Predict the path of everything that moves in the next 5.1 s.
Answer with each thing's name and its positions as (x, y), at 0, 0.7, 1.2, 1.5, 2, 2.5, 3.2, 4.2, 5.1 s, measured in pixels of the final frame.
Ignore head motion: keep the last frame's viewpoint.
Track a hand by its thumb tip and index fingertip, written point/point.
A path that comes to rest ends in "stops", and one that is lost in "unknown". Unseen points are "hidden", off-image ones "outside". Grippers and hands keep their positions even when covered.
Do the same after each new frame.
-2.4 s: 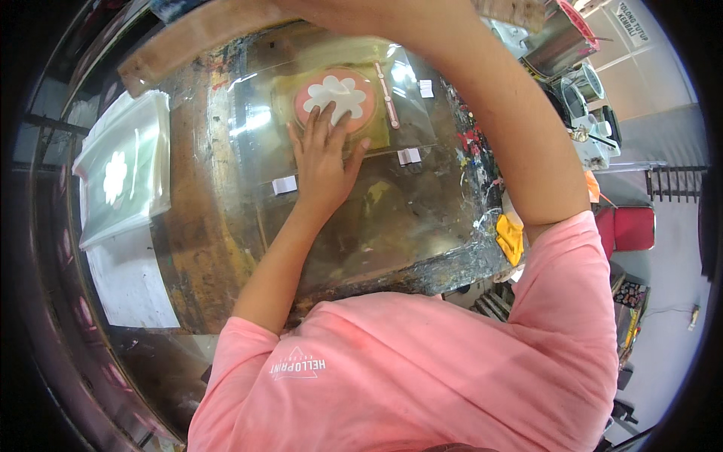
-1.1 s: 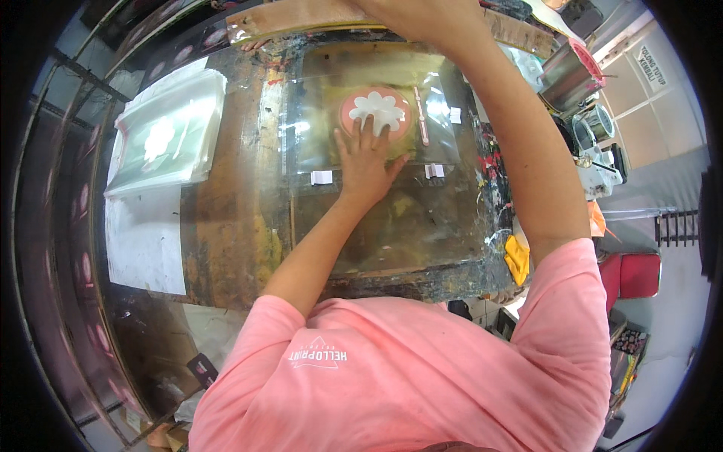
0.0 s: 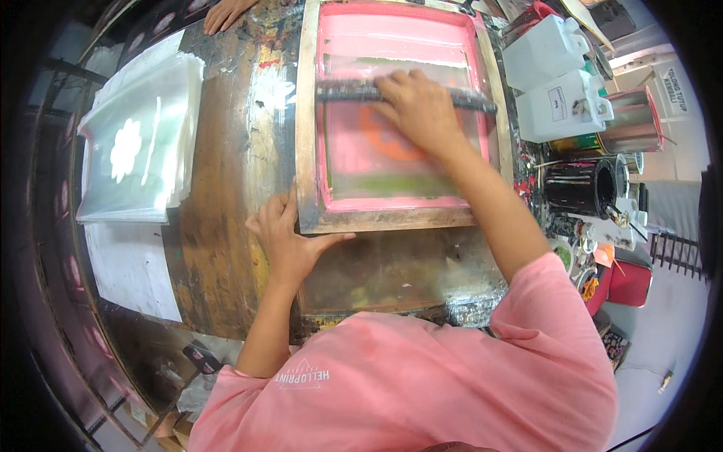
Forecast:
wooden screen printing frame: (401, 113) (421, 114) outside outside outside outside outside (458, 1) (403, 109)
dark squeegee: (404, 95) (440, 193) (469, 123) (494, 54) hidden outside hidden hidden (410, 54)
clear plastic sheet with flower print: hidden hidden (406, 119) (415, 97) (184, 92) (142, 42) hidden hidden hidden
clear plastic sheet with flower print: (127, 149) (127, 149) (127, 149) (127, 149) (125, 150) (123, 151) (374, 111) (405, 121) hidden
left hand: (348, 238)/(298, 199) (343, 204)/(279, 155) (359, 216)/(307, 167) (318, 130)/(276, 95) (113, 137)/(94, 122) (153, 175)/(149, 159) (450, 221)/(428, 142) (466, 232)/(448, 168) (346, 228)/(302, 194)
right hand: (376, 107)/(382, 86) (399, 196)/(424, 168) unknown

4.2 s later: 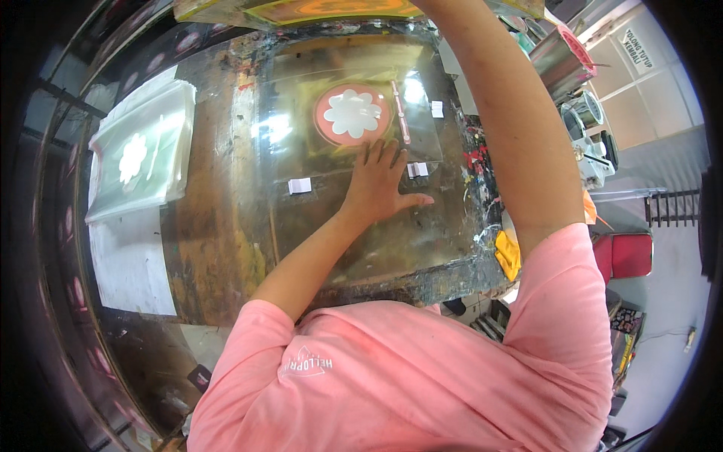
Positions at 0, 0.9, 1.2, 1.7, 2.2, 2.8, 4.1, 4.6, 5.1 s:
wooden screen printing frame: (339, 8) (353, 107) (352, 110) (355, 108) (352, 90) outside outside (335, 11) (310, 16)
dark squeegee: hidden (356, 63) (351, 50) (372, 158) (372, 135) hidden outside hidden hidden
clear plastic sheet with flower print: (352, 114) hidden hidden hidden hidden (354, 100) (161, 48) hidden hidden
clear plastic sheet with flower print: (132, 158) (132, 158) (132, 158) (132, 158) (132, 158) (132, 158) (136, 149) (323, 109) (352, 113)
left hand: (427, 204)/(401, 150) (317, 213)/(278, 188) (318, 218)/(279, 191) (316, 212)/(278, 190) (292, 165)/(263, 143) (300, 132)/(269, 105) (169, 152)/(170, 157) (423, 190)/(396, 127) (453, 202)/(427, 137)
right hand: outside (342, 71)/(335, 61) (330, 56)/(332, 45) (349, 175)/(353, 155) (340, 144)/(357, 121) outside outside outside outside

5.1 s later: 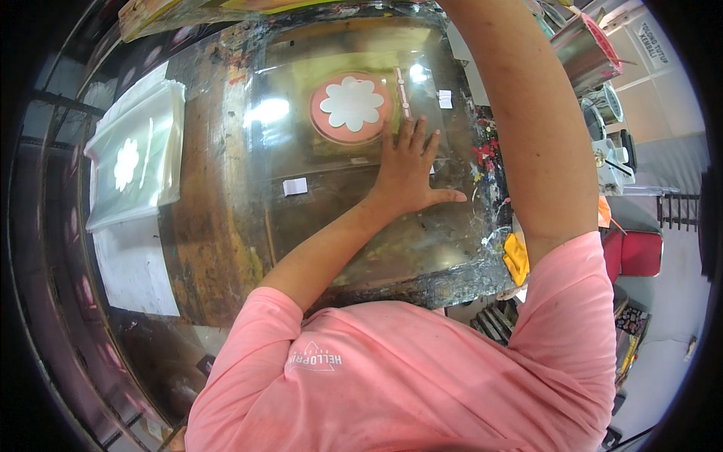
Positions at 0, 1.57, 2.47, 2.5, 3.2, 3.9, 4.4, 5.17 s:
wooden screen printing frame: (282, 6) outside (351, 105) (351, 104) (335, 77) outside outside (322, 9)
dark squeegee: hidden hidden (357, 97) (355, 86) (363, 114) outside outside hidden
clear plastic sheet with flower print: (351, 104) (351, 105) hidden hidden hidden (314, 79) (176, 104) hidden
clear plastic sheet with flower print: (125, 164) (125, 164) (125, 164) (125, 164) (125, 164) (125, 164) (163, 146) (248, 119)
left hand: (461, 202)/(433, 130) (386, 198)/(358, 150) (316, 221)/(273, 195) (316, 220)/(273, 194) (279, 159)/(228, 130) (226, 114)/(199, 98) (126, 162)/(108, 154) (353, 183)/(323, 131)

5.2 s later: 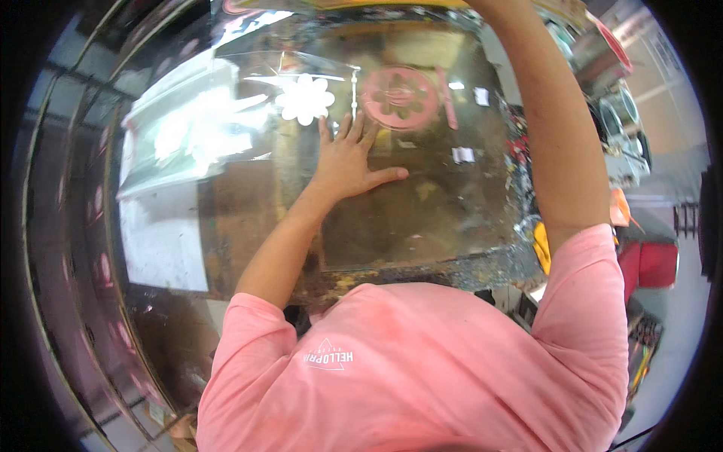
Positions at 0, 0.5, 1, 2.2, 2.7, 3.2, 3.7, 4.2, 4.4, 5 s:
wooden screen printing frame: (395, 3) hidden hidden (397, 92) (398, 81) (406, 19) outside outside outside outside
dark squeegee: hidden hidden hidden (407, 110) (408, 84) outside outside outside outside outside
clear plastic sheet with flower print: (305, 98) (394, 97) (398, 96) hidden hidden (401, 96) (407, 81) (232, 79) (219, 80) (186, 19)
left hand: (399, 166)/(372, 118) (494, 181)/(463, 118) (496, 180)/(471, 120) (362, 198)/(320, 169) (362, 189)/(315, 152) (351, 111)/(281, 75) (349, 110)/(319, 89) (173, 126)/(155, 115) (169, 130)/(149, 121) (220, 131)/(220, 131)

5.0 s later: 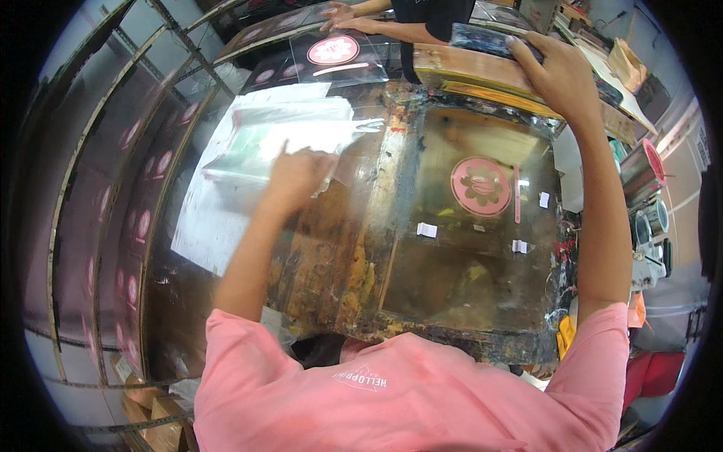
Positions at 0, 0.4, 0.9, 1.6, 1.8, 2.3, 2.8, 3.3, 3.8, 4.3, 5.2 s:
wooden screen printing frame: (508, 79) (508, 101) (486, 93) (609, 143) (482, 155) (480, 180) (481, 182) (493, 177) (514, 99) (510, 88) (502, 89)
dark squeegee: (531, 51) hidden hidden hidden (499, 159) (486, 122) (486, 198) (494, 228) hidden hidden (516, 62)
clear plastic sheet with flower print: (282, 138) (464, 173) (481, 185) (487, 188) hidden hidden hidden hidden (481, 185) (406, 137) (348, 59)
left hand: (333, 162)/(329, 161) (499, 257)/(490, 197) (516, 271)/(506, 215) (499, 212)/(475, 177) (447, 202)/(424, 168) (429, 259)/(399, 229) (430, 259)/(400, 227) (439, 237)/(410, 208) (438, 245)/(415, 201) (322, 139)/(314, 118) (291, 147)/(291, 146)
right hand: (512, 49)/(523, 42) (510, 43)/(529, 62) (508, 30)/(527, 41) (502, 67)/(527, 60) (500, 166)/(498, 143) (475, 125)/(471, 114) (468, 206)/(473, 189) (470, 236)/(483, 223) (506, 57)/(532, 78) (506, 38)/(532, 58) (509, 57)/(527, 58)

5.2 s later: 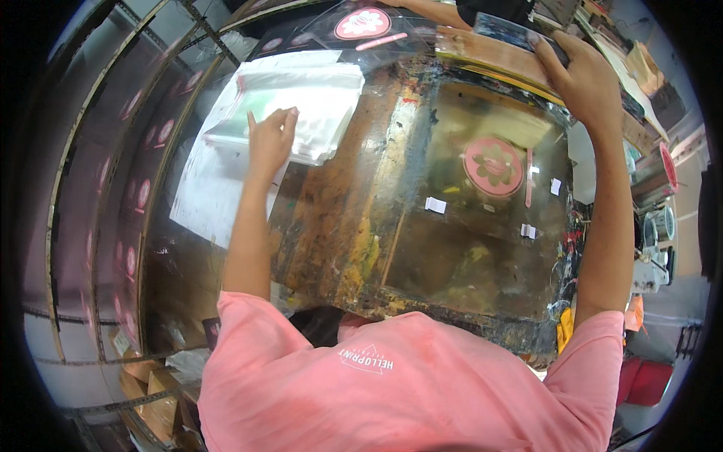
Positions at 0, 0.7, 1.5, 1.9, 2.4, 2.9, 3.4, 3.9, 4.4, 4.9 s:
wooden screen printing frame: (525, 68) (528, 82) (531, 92) (511, 139) (495, 158) (497, 153) (531, 92) (522, 60) (514, 65) (531, 78)
dark squeegee: (542, 43) hidden hidden (523, 158) (496, 189) (502, 165) (536, 65) (543, 52) (547, 42) (550, 53)
clear plastic sheet with flower print: (288, 111) (481, 150) (493, 163) hidden hidden hidden (496, 163) (424, 105) (359, 88) (359, 88)
left hand: (298, 111)/(297, 112) (520, 250)/(518, 190) (535, 256)/(534, 207) (449, 174)/(416, 143) (435, 237)/(412, 195) (443, 225)/(415, 181) (459, 209)/(429, 155) (341, 93)/(329, 78) (301, 139)/(294, 118) (313, 107)/(303, 111)
right hand: (536, 36)/(553, 41) (530, 18)/(553, 38) (530, 19)/(552, 34) (499, 155)/(515, 137) (477, 197)/(484, 180) (488, 166)/(497, 161) (537, 59)/(556, 73) (535, 9)/(560, 38) (542, 38)/(558, 31) (526, 40)/(548, 42)

